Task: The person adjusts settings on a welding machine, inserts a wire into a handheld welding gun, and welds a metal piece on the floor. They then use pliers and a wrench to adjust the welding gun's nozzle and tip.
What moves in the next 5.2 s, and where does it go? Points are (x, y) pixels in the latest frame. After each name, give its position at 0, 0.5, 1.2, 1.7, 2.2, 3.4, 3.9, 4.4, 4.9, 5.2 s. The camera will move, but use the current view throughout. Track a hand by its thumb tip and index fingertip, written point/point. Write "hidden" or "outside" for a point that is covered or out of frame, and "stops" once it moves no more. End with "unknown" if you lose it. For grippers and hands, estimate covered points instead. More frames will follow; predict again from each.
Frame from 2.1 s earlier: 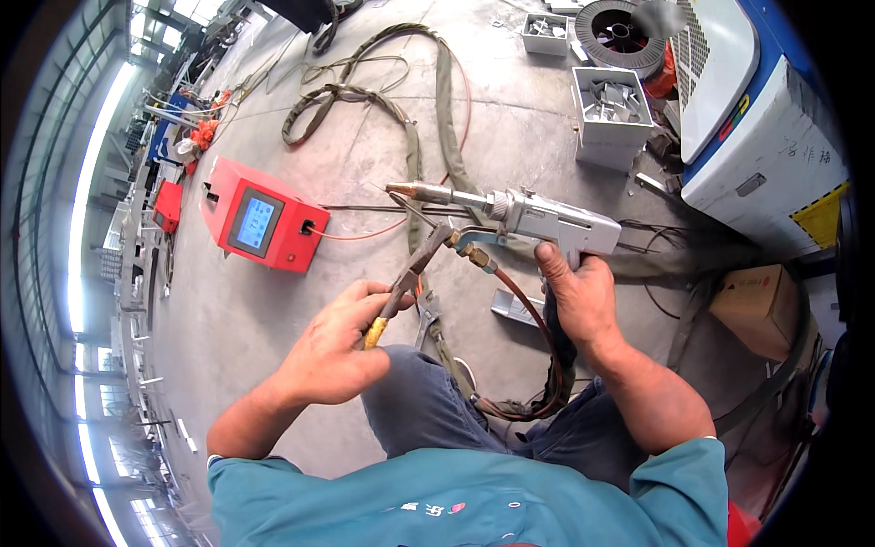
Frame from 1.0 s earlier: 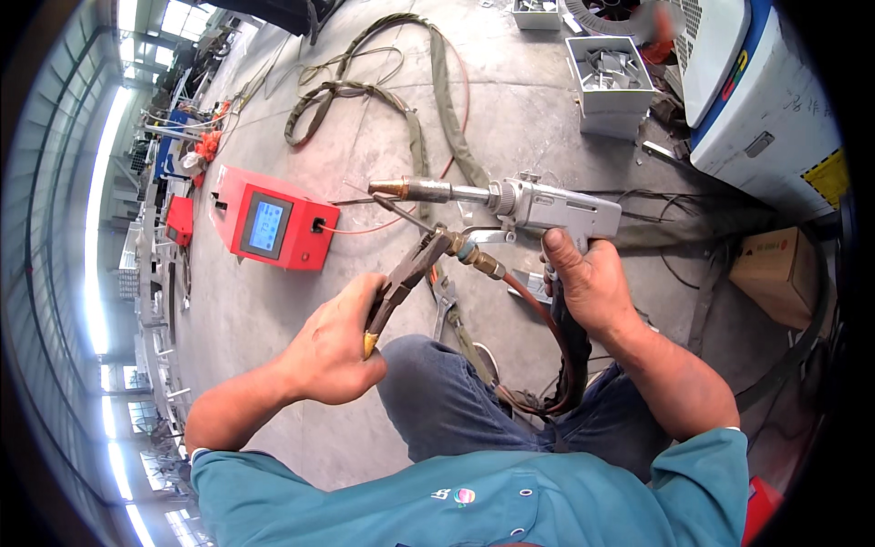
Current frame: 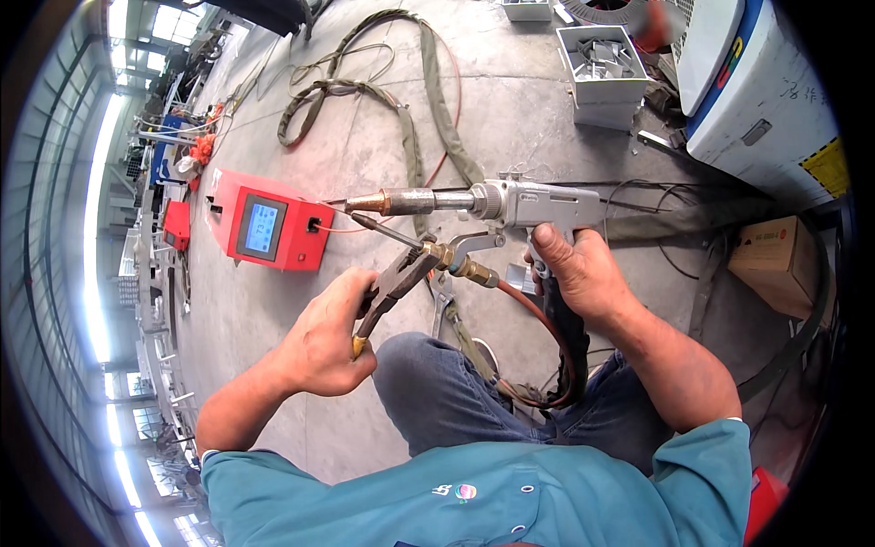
silver handheld welding gun: (517, 204) (520, 193) (516, 198) (496, 197) (503, 206) (501, 207) (503, 205) (502, 207) (497, 214) (493, 218)
pliers with yellow handle: (394, 283) (404, 275) (401, 278) (406, 285) (406, 294) (411, 292) (418, 295) (420, 297) (411, 284) (409, 281)
left hand: (356, 345)/(379, 287) (374, 347)/(387, 280) (370, 363)/(380, 298) (386, 361)/(384, 303) (382, 378)/(383, 313) (372, 332)/(388, 251) (387, 351)/(397, 264) (388, 356)/(395, 269) (370, 302)/(399, 240) (371, 284)/(404, 245)
right hand: (536, 225)/(524, 237) (539, 219)/(538, 229) (528, 223)/(547, 223) (477, 273)/(481, 248) (467, 266)/(464, 260) (478, 266)/(468, 290) (480, 264)/(470, 283) (482, 266)/(474, 289) (479, 279)/(472, 303) (475, 283)/(468, 306)

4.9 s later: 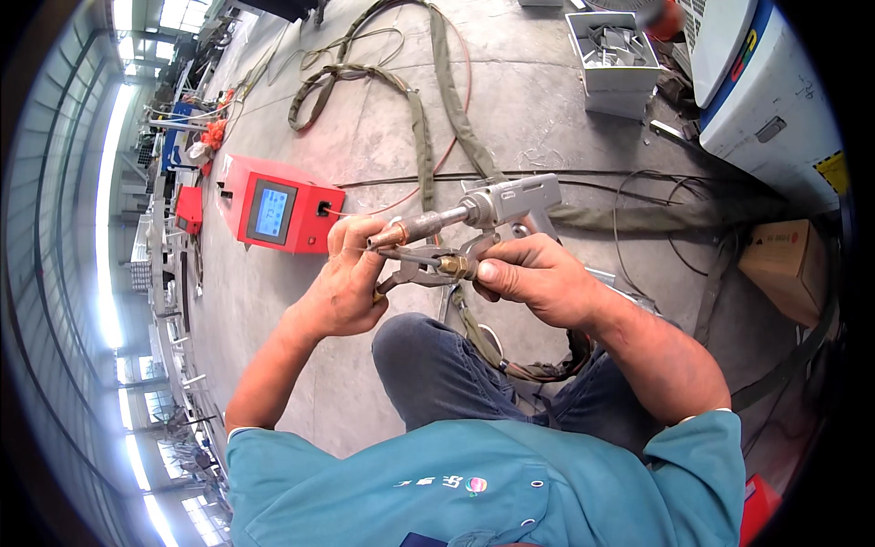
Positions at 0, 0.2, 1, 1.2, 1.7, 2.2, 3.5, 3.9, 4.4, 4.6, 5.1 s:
silver handheld welding gun: (498, 204) (494, 208) (498, 205) (487, 223) (519, 199) (529, 187) (524, 201) (527, 198) (529, 203) (537, 214) (552, 227)
pliers with yellow handle: (413, 271) (411, 268) (414, 290) (411, 276) (375, 255) (417, 331) (431, 292) (429, 285) (429, 287) (432, 284) (464, 302)
left hand: (373, 288)/(401, 227) (374, 271)/(406, 232) (378, 326)/(400, 262) (374, 278)/(398, 241) (360, 282)/(368, 255) (407, 426)/(438, 392) (423, 381)/(434, 313) (433, 369)/(405, 291) (418, 369)/(415, 289) (415, 360)/(420, 284) (442, 370)/(444, 297)
right hand: (477, 269)/(471, 293) (474, 274)/(467, 295) (470, 275)/(455, 281) (462, 297)/(445, 300) (479, 269)/(469, 284) (490, 250)/(478, 257) (469, 266)/(463, 250) (470, 261)/(464, 248) (473, 264)/(460, 258) (478, 267)/(460, 264) (522, 244)/(505, 261)

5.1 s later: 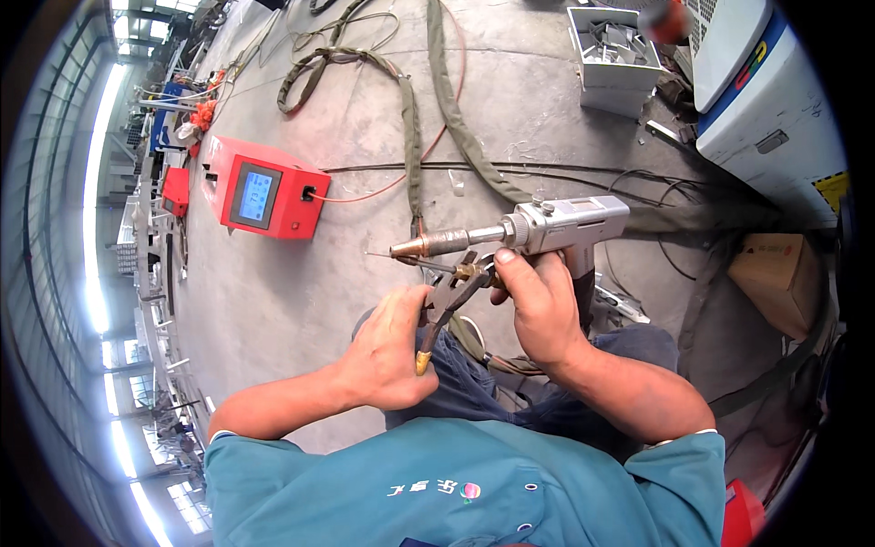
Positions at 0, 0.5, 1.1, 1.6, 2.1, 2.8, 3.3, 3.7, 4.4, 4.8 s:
silver handheld welding gun: (541, 226) (543, 233) (537, 225) (548, 199) (545, 204) (534, 214) (527, 218) (524, 222) (541, 232) (540, 215)
pliers with yellow handle: (447, 297) (451, 315) (440, 293) (422, 297) (436, 290) (434, 287) (430, 288) (426, 293) (443, 302) (448, 276)
left hand: (423, 366)/(426, 291) (419, 358)/(433, 291) (406, 327)/(429, 263) (405, 395)/(436, 364) (422, 362)/(438, 294) (424, 369)/(433, 308) (426, 372)/(423, 308) (430, 379)/(413, 309) (431, 369)/(422, 315) (427, 341)/(425, 271)
right hand: (510, 242)/(491, 258) (509, 264)/(497, 291) (503, 248)/(486, 272) (511, 216)/(495, 250) (500, 222)/(486, 255) (487, 231)/(478, 263) (476, 240)/(477, 255) (470, 245)/(472, 260) (491, 245)/(477, 268) (498, 225)/(489, 263)

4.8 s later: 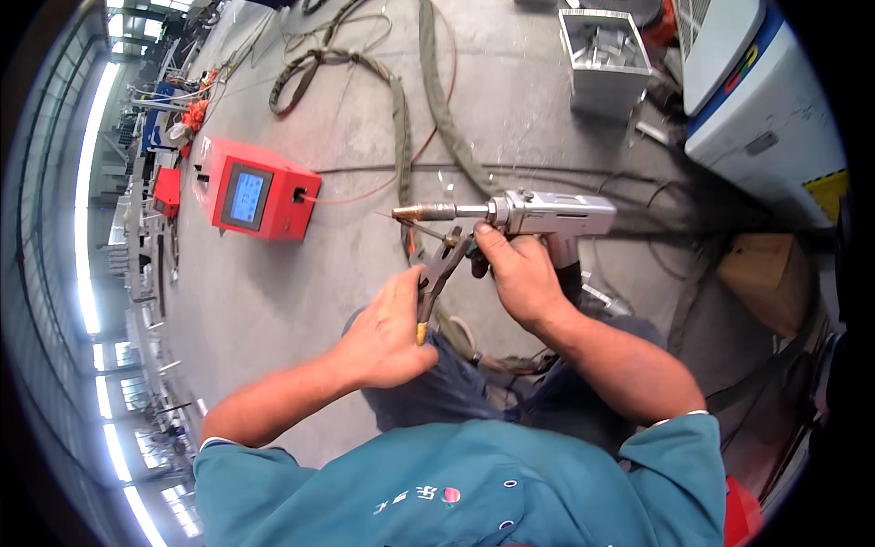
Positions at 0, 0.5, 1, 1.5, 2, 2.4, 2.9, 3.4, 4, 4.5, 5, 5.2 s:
silver handheld welding gun: (529, 213) (528, 177) (558, 175) (568, 173) (576, 174) (584, 171) (579, 176) (572, 177) (585, 157) (588, 179) (600, 205) (583, 201)
pliers with yellow handle: (437, 273) (390, 235) (444, 279) (447, 289) (458, 275) (435, 223) (495, 257) (522, 260) (474, 254) (496, 252) (501, 258) (505, 249)
left hand: (416, 338)/(414, 268) (384, 265)/(388, 251) (435, 294)/(436, 290) (441, 301)/(441, 295) (444, 300)/(454, 293) (411, 282)/(423, 264) (416, 327)/(455, 310) (438, 339)/(483, 318) (440, 360)/(471, 283) (479, 379)/(501, 274) (501, 370)/(504, 283) (502, 358)/(494, 314)
right hand: (487, 223)/(478, 260) (520, 196)/(508, 216) (560, 180)/(535, 213) (571, 181)/(548, 214) (582, 182)/(559, 221) (590, 178)/(575, 222) (589, 188)/(565, 228) (587, 187)/(557, 219) (553, 177)/(524, 178) (535, 200)/(513, 192) (531, 227)/(520, 207) (525, 228)/(513, 215)

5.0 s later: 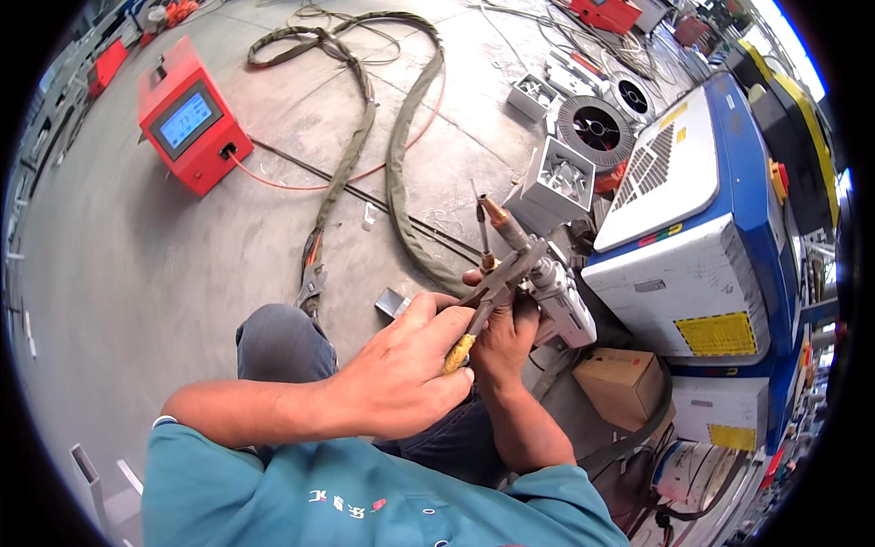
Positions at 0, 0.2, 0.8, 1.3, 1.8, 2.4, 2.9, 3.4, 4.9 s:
silver handheld welding gun: (550, 282) (541, 275) (583, 357) (584, 372) (585, 368) (580, 365) (583, 371) (585, 376) (562, 368)
pliers with yellow handle: (489, 291) (485, 287) (537, 370) (523, 383) (518, 378) (518, 380) (515, 380) stops
left hand: (466, 379)/(478, 311) (454, 373)/(453, 336) (496, 423)/(499, 409) (474, 438)/(480, 415) (477, 446)/(481, 407) (467, 442)/(462, 422) (463, 438)/(457, 421) (463, 430)/(455, 419) (465, 448)/(458, 423)
right hand: (497, 280)/(483, 264) (493, 279)/(477, 267) (547, 377)/(591, 322) (541, 379)/(569, 361) (548, 379)/(568, 363) (532, 387)/(561, 361) (534, 393)/(562, 368) (541, 391)/(563, 371) (523, 381)/(550, 363)

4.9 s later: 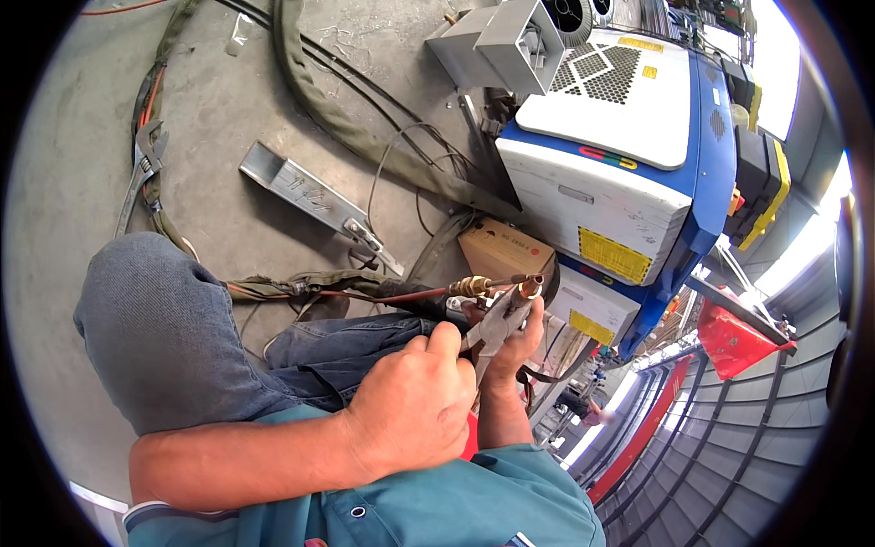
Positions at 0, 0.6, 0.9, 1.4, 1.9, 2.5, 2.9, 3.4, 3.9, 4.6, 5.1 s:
silver handheld welding gun: (520, 297) (529, 289) (554, 299) (554, 300) (605, 272) (638, 218) (624, 226) (617, 230) (605, 224) (592, 215) (596, 227)
pliers with yellow handle: (489, 332) (493, 325) (517, 361) (517, 368) (474, 225) (540, 227) (611, 202) (610, 220) (601, 224) (605, 225) (596, 233)
left hand: (452, 415)/(441, 391) (455, 404)/(462, 344) (472, 436)/(498, 375) (465, 441)/(499, 384) (442, 346)/(482, 302) (473, 288)/(525, 235) (553, 221)/(598, 184) (563, 234)/(608, 200) (509, 230)/(623, 159) (510, 217)/(627, 142) (506, 224)/(592, 150)
right hand: (470, 302)/(504, 287) (496, 291)/(522, 277) (532, 310)/(546, 278) (524, 317)/(546, 281) (614, 297)/(618, 240) (650, 239)/(640, 177) (639, 256)/(625, 184) (628, 263)/(618, 183) (631, 236)/(602, 178) (651, 219)/(588, 172) (653, 218)/(587, 179)

